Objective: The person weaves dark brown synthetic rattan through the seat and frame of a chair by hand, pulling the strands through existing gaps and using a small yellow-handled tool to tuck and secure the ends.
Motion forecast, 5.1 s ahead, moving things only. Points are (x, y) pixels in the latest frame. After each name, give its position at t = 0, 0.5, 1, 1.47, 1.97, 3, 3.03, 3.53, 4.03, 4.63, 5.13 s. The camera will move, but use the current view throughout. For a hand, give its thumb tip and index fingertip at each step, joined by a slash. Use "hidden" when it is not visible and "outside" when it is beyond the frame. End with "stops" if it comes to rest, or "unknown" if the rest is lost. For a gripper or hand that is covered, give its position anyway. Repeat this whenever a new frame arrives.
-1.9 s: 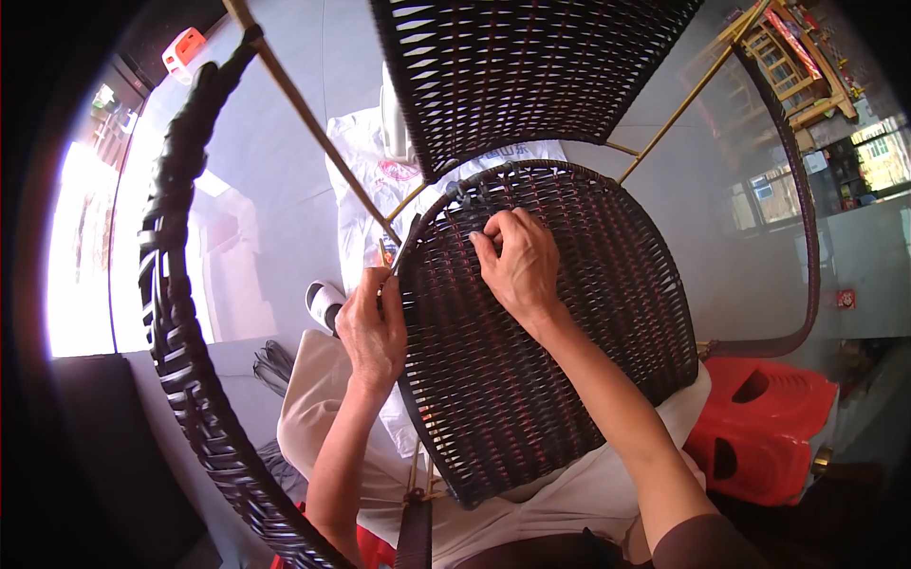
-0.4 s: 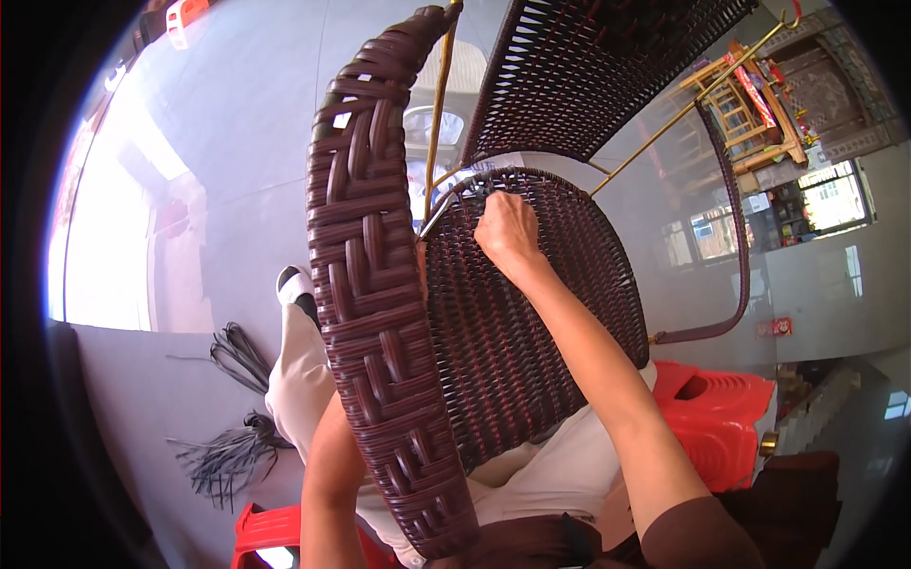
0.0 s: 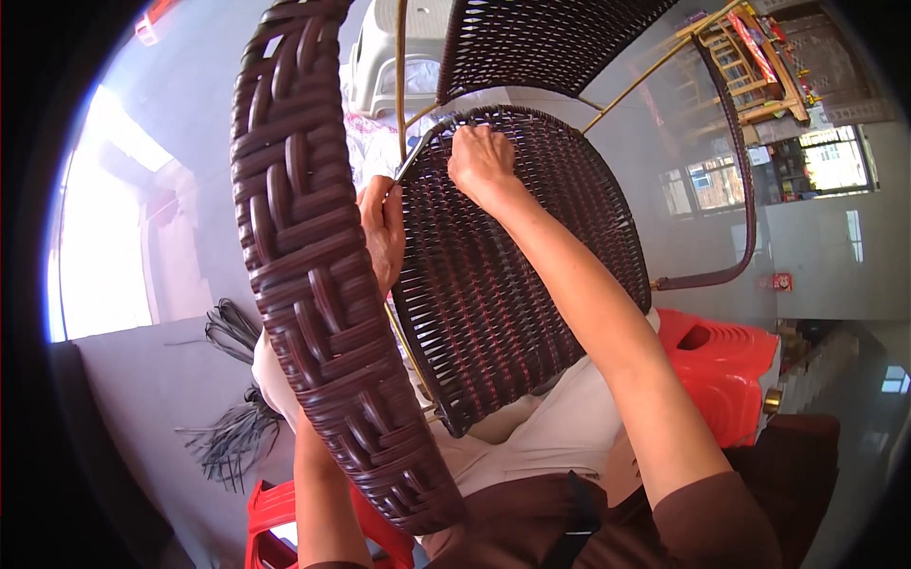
yellow-handled tool: (396, 181) (402, 183) (401, 182) (400, 182) (402, 184) (400, 183) (399, 183) (407, 182) (390, 200) stops
dark brown rattan strand: (461, 125) (466, 135) (468, 135) (471, 137) (465, 132) (468, 138) (468, 138) (467, 139) (463, 149) (475, 144) (478, 155)
left hand: (395, 188)/(389, 190) (400, 191)/(396, 194) (402, 191)/(398, 195) (401, 190)/(396, 194) (399, 191)/(393, 197) (400, 192)/(395, 195) (399, 191)/(395, 195) (404, 197)/(397, 200) (412, 206)/(386, 190) stops
right hand: (466, 147)/(469, 154) (463, 160)/(477, 156) (471, 161)/(479, 168) (470, 160)/(477, 164) (467, 159)/(474, 155) (475, 163)/(491, 164) (469, 163)/(488, 162) (486, 161)/(486, 155) (483, 172)/(487, 170) (474, 164)/(492, 170) (474, 168)/(489, 173)

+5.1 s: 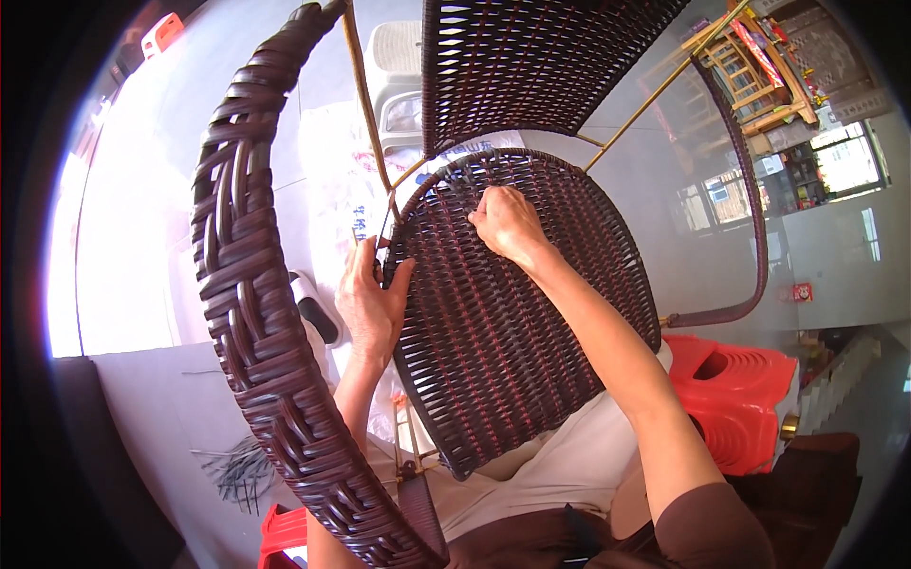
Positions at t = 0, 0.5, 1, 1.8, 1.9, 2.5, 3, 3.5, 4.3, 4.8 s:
yellow-handled tool: (380, 252) (380, 253) (383, 252) (387, 258) (384, 255) (370, 261) (370, 273) stops
left hand: (407, 261)/(381, 246) (408, 261)/(382, 248) (410, 259)/(383, 243) (405, 259)/(392, 263) (401, 259)/(386, 263) (394, 265)/(365, 261) (403, 279)/(393, 279) (407, 280)/(393, 281) (410, 279)/(398, 277) (412, 277)/(400, 275)
right hand: (471, 213)/(486, 217) (471, 214)/(484, 216) (480, 208)/(482, 216) (474, 225)/(482, 241) (475, 221)/(484, 236) (524, 269)/(527, 276) (465, 228)/(470, 223) (473, 210)/(473, 209) stops

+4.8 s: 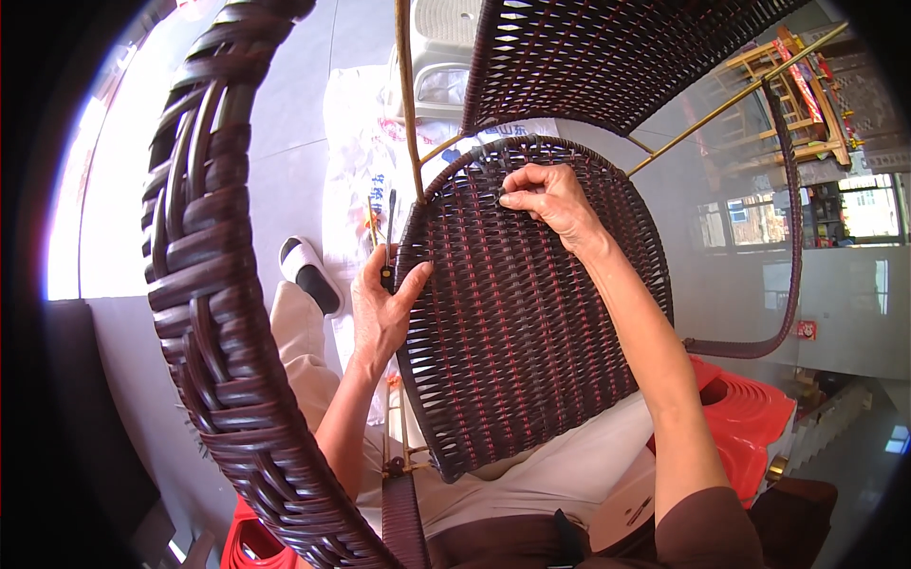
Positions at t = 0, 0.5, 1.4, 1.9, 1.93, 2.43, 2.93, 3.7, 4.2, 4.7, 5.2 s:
dark brown woven rattan chair: (532, 246) (554, 256) (557, 247) stops
yellow-handled tool: (387, 255) (392, 247) (280, 262) (443, 243) (445, 238) (469, 224) (468, 224) (465, 223) (464, 223) (461, 224) (452, 248)
small metal snips: hidden hidden (619, 512) (686, 438) (686, 427) (586, 227) (513, 200) (500, 196) (499, 196) (499, 197) (526, 199)
dark brown rattan strand: (500, 192) (524, 209) (524, 209) (524, 209) (524, 209) (513, 195) (517, 190) (523, 193) (527, 194) (531, 197) hidden
left hand: (427, 264)/(413, 259) (423, 259)/(409, 243) (280, 250)/(286, 251) (469, 222)/(470, 224) (475, 216)/(477, 221) (494, 197)/(496, 216) (495, 202)/(495, 227) unknown
right hand: (501, 202)/(502, 194) (524, 272)/(530, 274) (621, 508)/(631, 498) (679, 435)/(678, 427) (680, 426)/(679, 417) (577, 242)/(587, 211) (515, 216)/(517, 180) (499, 206)/(494, 174) (507, 200)/(491, 175) (504, 200)/(489, 175) (525, 211)/(522, 181)

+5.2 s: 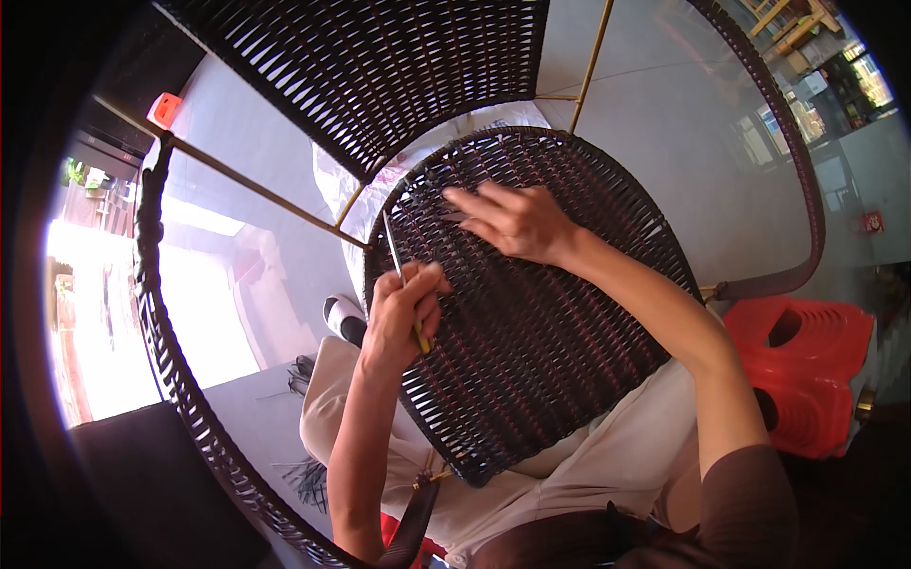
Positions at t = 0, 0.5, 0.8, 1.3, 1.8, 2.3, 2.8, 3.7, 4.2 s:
dark brown woven rattan chair: (520, 245) (520, 245) (520, 245) (520, 245) (520, 245) (520, 245) (520, 245) (492, 234) (494, 239)
yellow-handled tool: (406, 289) (352, 346) (328, 348) (416, 408) (627, 499) (814, 397) (856, 385) hidden hidden
small metal snips: (464, 215) (688, 368) (707, 397) (715, 486) (705, 489) stops
left hand: (428, 266)/(434, 292) (373, 342)/(373, 338) (351, 350)/(330, 324) (262, 514)/(255, 486) (600, 493)/(623, 475) (671, 462)/(672, 431) (519, 471)/(527, 460) (237, 427)/(246, 403) (225, 406)/(238, 387)
right hand: (472, 224)/(455, 200) (685, 367)/(690, 343) (704, 398)/(716, 375) (711, 483)/(718, 480) (679, 452)/(688, 432) (804, 404)/(812, 400) (856, 381)/(857, 388) (743, 116)/(748, 112) (759, 132)/(767, 131)

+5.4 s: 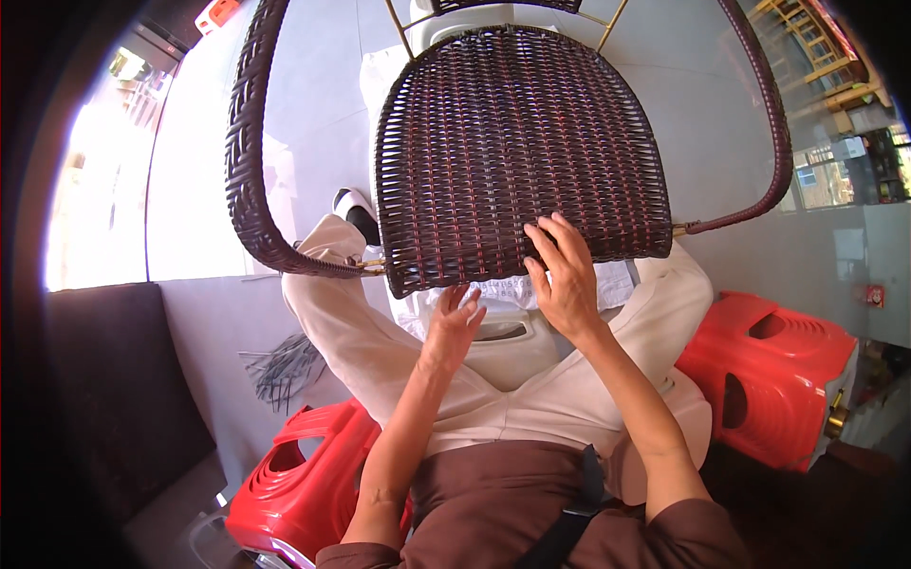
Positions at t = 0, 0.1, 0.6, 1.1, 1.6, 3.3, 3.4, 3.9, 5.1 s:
dark brown woven rattan chair: (518, 125) (519, 124) (510, 127) (511, 137) (516, 148) (523, 143) stops
left hand: (472, 303)/(460, 279) (468, 291)/(458, 255) (479, 286)/(463, 242) (478, 267)/(465, 246) (492, 272)/(466, 246) (488, 272)/(473, 250) (483, 278)/(462, 250) (298, 311)/(319, 306) (308, 273)/(328, 260)
right hand: (531, 260)/(533, 226) (521, 245)/(527, 207) (486, 235)/(494, 188) (526, 233)/(530, 203) (582, 253)/(590, 229) (574, 269)/(581, 238) (591, 277)/(605, 247) (719, 241)/(754, 229) (555, 278)/(563, 237)

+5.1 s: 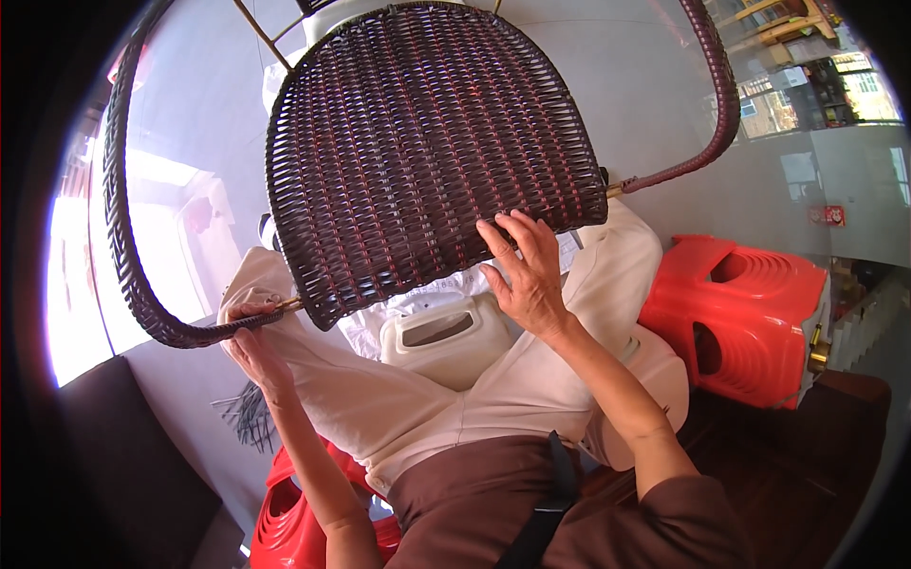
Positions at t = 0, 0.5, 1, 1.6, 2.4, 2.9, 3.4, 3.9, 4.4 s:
left hand: (233, 330)/(252, 306) (228, 336)/(247, 308) (226, 335)/(247, 309) (226, 333)/(247, 305) (266, 297)/(258, 310) (245, 283)/(236, 317) (181, 264)/(182, 286) (165, 233)/(176, 264) (181, 248)/(190, 275)
right hand: (484, 270)/(482, 227) (502, 283)/(500, 250) (479, 282)/(480, 237) (470, 278)/(469, 235) (689, 136)/(699, 134) (701, 120)/(706, 131) (737, 91)/(740, 90) (733, 49)/(749, 62) (358, 267)/(350, 257)

